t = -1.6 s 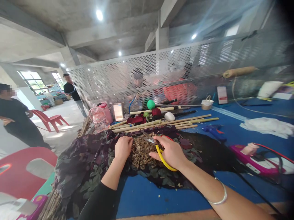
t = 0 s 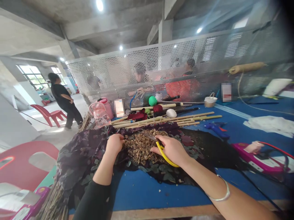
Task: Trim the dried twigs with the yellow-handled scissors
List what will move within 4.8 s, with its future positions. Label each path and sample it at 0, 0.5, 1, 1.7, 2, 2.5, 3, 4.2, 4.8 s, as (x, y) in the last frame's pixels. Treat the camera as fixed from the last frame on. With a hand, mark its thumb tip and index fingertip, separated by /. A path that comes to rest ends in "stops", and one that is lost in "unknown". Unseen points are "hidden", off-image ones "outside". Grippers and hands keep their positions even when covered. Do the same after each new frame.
small dried twig: hidden hidden (132, 135) (137, 132) (140, 135) (143, 139) (143, 138) (142, 139) hidden
left hand: (124, 141)/(124, 139) (122, 142)/(124, 140) (132, 136)/(134, 134) (136, 131)/(136, 130) (140, 132)/(139, 132) (145, 136)/(143, 135) (144, 136)/(140, 135) (144, 138)/(137, 131) (138, 149)/(134, 149)

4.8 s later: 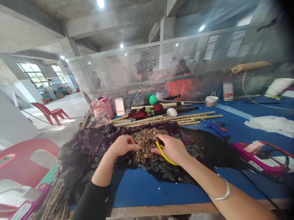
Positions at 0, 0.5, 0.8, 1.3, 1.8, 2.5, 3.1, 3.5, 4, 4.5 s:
small dried twig: hidden hidden hidden (133, 132) (138, 132) (144, 138) (145, 139) (143, 135) (140, 134) (140, 134)
left hand: (138, 147)/(134, 147) (134, 144)/(135, 145) (140, 158)/(138, 148) (135, 134)/(136, 133) (138, 134)/(136, 130) (146, 137)/(142, 137) (146, 138)/(142, 138) (144, 135)/(143, 134) (141, 136)/(140, 133) (140, 134)/(142, 134)
right hand: (154, 148)/(156, 137) (154, 147)/(156, 137) (154, 146)/(156, 137) (154, 146)/(156, 136) (153, 149)/(156, 136) (152, 149)/(154, 138) (153, 148)/(159, 148) (154, 146)/(158, 147) (153, 146)/(157, 144) (153, 147)/(157, 140)

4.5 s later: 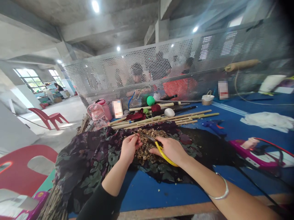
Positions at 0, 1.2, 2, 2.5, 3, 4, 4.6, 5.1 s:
left hand: (138, 136)/(140, 136) (142, 136)/(143, 140) (141, 136)/(143, 140) (140, 139)/(142, 142) (143, 155)/(142, 149) (134, 135)/(134, 134) (141, 138)/(137, 132) (142, 138)/(137, 134)
right hand: (151, 149)/(155, 142) (152, 148)/(154, 144) (151, 150)/(153, 140) (152, 150)/(155, 143) (152, 148)/(155, 141) (152, 147)/(156, 139) (149, 151)/(152, 141) (150, 148)/(156, 148)

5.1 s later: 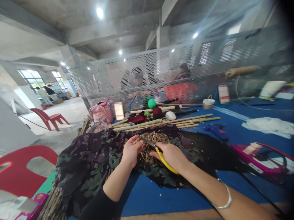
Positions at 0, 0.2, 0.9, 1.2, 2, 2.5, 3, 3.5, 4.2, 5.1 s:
left hand: (144, 140)/(138, 136) (143, 140)/(138, 136) (145, 141)/(139, 137) (145, 141)/(138, 138) (146, 141)/(138, 141) (144, 140)/(140, 140) (136, 136)/(137, 136) (139, 137)/(140, 142) (143, 139)/(144, 142) (145, 143)/(147, 148)
right hand: (152, 151)/(158, 151) (152, 151)/(157, 149) (151, 157)/(154, 140) (151, 154)/(154, 143) (150, 154)/(156, 148) (152, 150)/(158, 149) (151, 151)/(156, 146) (151, 150)/(155, 146) (151, 152)/(153, 141) (151, 155)/(153, 147)

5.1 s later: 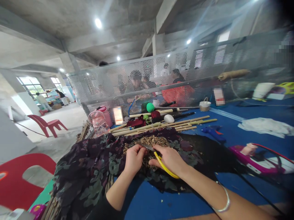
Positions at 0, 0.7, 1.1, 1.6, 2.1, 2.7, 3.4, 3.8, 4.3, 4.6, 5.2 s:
small dried twig: hidden hidden hidden hidden hidden (142, 145) (147, 148) (148, 148) (144, 148) stops
left hand: (144, 148)/(147, 153) (132, 170)/(130, 169) (128, 162)/(128, 163) (129, 150)/(130, 150) (129, 154)/(130, 155) (145, 145)/(144, 149) (149, 147)/(149, 150) (150, 148)/(151, 151) (147, 147)/(148, 149) (148, 147)/(150, 150) (148, 147)/(148, 152)
right hand: (151, 160)/(152, 151) (152, 155)/(154, 147) (152, 155)/(154, 148) (153, 155)/(154, 148) (152, 155)/(154, 148) (151, 157)/(154, 145) (150, 159)/(152, 149) (150, 159)/(152, 148) (149, 162)/(152, 146) (149, 162)/(151, 146) (150, 158)/(152, 150)

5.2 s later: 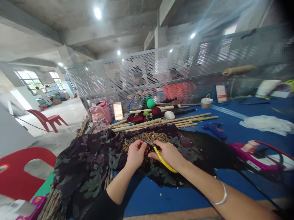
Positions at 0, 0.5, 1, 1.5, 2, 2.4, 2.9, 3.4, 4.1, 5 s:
left hand: (148, 142)/(148, 147) (146, 143)/(147, 146) (147, 141)/(148, 144) (145, 140)/(146, 144) (126, 143)/(123, 140) (124, 143)/(125, 143) (137, 137)/(138, 139) (142, 139)/(139, 137) (145, 140)/(143, 139) (144, 141)/(138, 137)
right hand: (150, 153)/(152, 146) (150, 154)/(152, 144) (150, 156)/(152, 142) (150, 153)/(151, 142) (152, 151)/(154, 139) (153, 149)/(155, 139) (152, 150)/(154, 139) (150, 156)/(152, 141) (151, 152)/(153, 144) (149, 154)/(152, 145)

